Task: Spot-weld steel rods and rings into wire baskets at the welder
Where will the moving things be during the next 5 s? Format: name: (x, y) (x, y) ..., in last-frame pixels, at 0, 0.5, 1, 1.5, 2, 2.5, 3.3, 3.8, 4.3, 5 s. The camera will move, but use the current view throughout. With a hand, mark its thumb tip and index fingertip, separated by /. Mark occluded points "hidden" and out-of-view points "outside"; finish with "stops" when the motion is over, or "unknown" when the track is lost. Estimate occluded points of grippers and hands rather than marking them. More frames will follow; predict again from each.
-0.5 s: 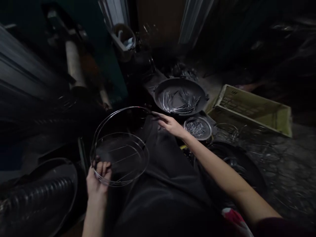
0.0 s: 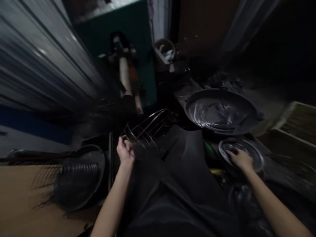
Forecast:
round steel wire basket: (147, 133) (131, 130) (129, 131) (129, 130) (129, 130) (127, 128) (135, 137) (141, 137) (142, 144) (128, 133)
left hand: (119, 136)/(125, 138) (113, 135)/(120, 136) (111, 136)/(118, 136) (112, 133)/(120, 134) (110, 131)/(118, 132) (108, 129)/(115, 130) (122, 150)/(124, 145) (125, 137)/(129, 142) (121, 147)/(127, 149) (110, 138)/(116, 136)

